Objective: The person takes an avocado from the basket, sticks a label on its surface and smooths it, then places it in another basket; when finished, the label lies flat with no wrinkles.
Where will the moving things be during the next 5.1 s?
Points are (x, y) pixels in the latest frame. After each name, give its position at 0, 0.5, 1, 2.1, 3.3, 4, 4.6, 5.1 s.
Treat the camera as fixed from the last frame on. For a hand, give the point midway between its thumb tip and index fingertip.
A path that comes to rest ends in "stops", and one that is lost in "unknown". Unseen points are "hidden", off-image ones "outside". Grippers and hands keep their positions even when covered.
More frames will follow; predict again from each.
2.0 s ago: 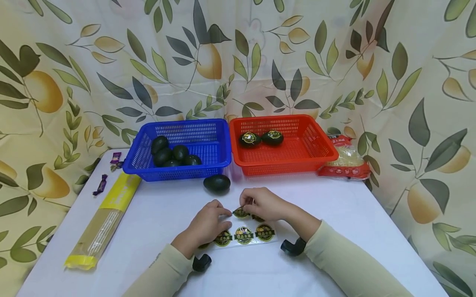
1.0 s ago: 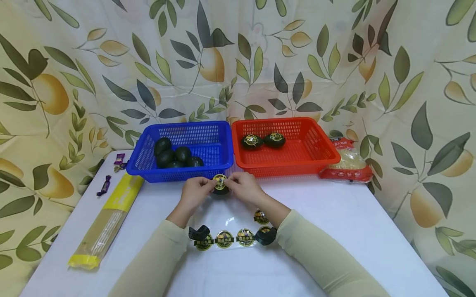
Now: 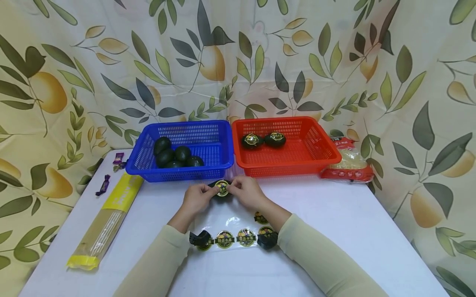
dark green avocado: (222, 191) (220, 193) (218, 192) (220, 192) (299, 140) (296, 133) (295, 139) (296, 139)
round black and gold sticker: (222, 188) (220, 190) (217, 188) (221, 189) (297, 137) (296, 131) (295, 136) (297, 136)
left hand: (225, 191) (223, 186) (225, 187) (221, 187) (258, 167) (258, 167) (257, 168) (221, 177)
right hand: (238, 189) (231, 186) (226, 187) (223, 192) (303, 137) (304, 132) (304, 137) (282, 129)

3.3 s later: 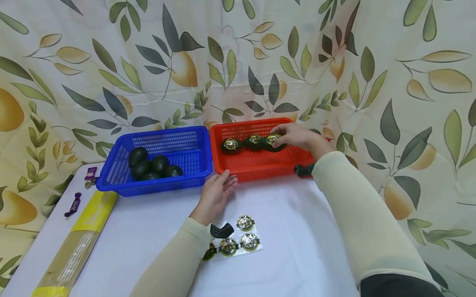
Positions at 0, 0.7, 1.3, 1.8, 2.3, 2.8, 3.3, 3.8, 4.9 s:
dark green avocado: (173, 172) (173, 172) (173, 172) (173, 172) (173, 172) (173, 172) (173, 172) (172, 169) (176, 161)
left hand: (237, 172) (236, 172) (236, 173) (200, 184) (119, 184) stops
right hand: (279, 139) (282, 133) (283, 138) (259, 132) (196, 148) (177, 158) (173, 166) (176, 171) (181, 162)

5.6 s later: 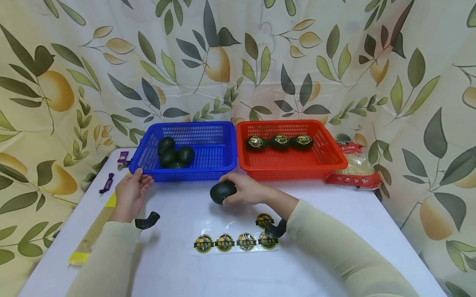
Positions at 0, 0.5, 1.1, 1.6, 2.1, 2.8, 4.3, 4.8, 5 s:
round black and gold sticker: (264, 221) (264, 221) (264, 221) (264, 221) (264, 221) (263, 215) (223, 182) (222, 191) (224, 191)
left hand: (149, 169) (148, 169) (150, 170) (229, 205) (261, 226) (261, 224) (226, 184) (226, 194) (226, 191)
right hand: (229, 193) (231, 187) (241, 191) (263, 204) (274, 221) (274, 212) (239, 185) (236, 188) (236, 188)

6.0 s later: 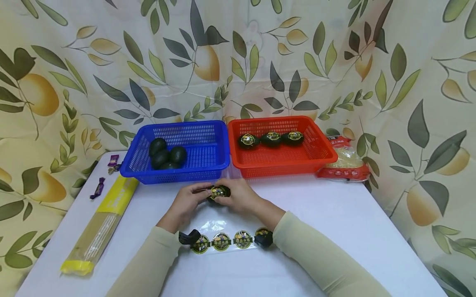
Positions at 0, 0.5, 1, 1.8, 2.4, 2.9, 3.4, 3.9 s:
dark green avocado: (219, 195) (219, 195) (245, 201) (272, 148) (252, 139) (250, 153) (252, 157) (252, 157)
round black and gold sticker: (217, 192) (218, 193) (243, 199) (269, 145) (250, 135) (248, 151) (254, 156) (254, 156)
left hand: (220, 187) (220, 188) (232, 182) (254, 168) (253, 168) (253, 168) (249, 170) (169, 173)
right hand: (223, 193) (223, 194) (247, 200) (274, 147) (256, 137) (254, 152) (255, 150) (227, 139)

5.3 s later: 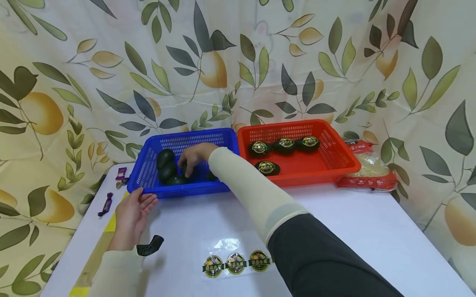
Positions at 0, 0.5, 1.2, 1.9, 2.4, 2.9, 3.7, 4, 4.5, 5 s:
dark green avocado: (187, 168) (188, 160) (211, 162) (232, 205) (229, 198) (234, 197) stops
round black and gold sticker: (213, 266) (213, 266) (213, 266) (213, 266) (213, 266) (213, 266) (213, 266) (210, 265) (221, 248) (234, 221)
left hand: (149, 188) (150, 187) (150, 187) (150, 186) (150, 186) (181, 207) (216, 259) (216, 260) (222, 254) (238, 223)
right hand: (191, 171) (196, 162) (218, 164) (240, 205) (239, 196) (245, 214) (219, 264) (220, 262) (231, 240) (247, 213)

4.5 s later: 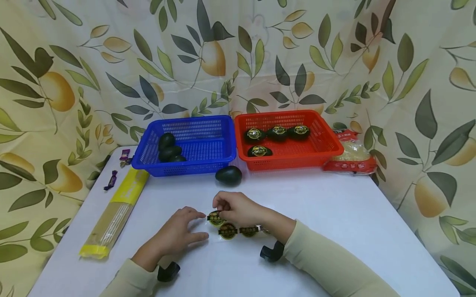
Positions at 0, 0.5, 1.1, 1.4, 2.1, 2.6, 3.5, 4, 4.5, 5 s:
dark green avocado: (228, 176) (228, 176) (228, 176) (231, 176) (232, 185) (232, 184) (228, 187) (245, 186) (276, 140) (279, 135)
round black and gold sticker: (216, 218) (229, 196) (233, 173) (231, 174) (231, 182) (232, 180) (230, 183) (247, 185) (280, 138) (280, 133)
left hand: (217, 225) (232, 197) (237, 173) (234, 175) (236, 180) (239, 179) (233, 181) (238, 175) (259, 164) (258, 162)
right hand: (225, 212) (240, 189) (245, 174) (245, 176) (242, 179) (240, 180) (233, 184) (250, 185) (284, 141) (287, 135)

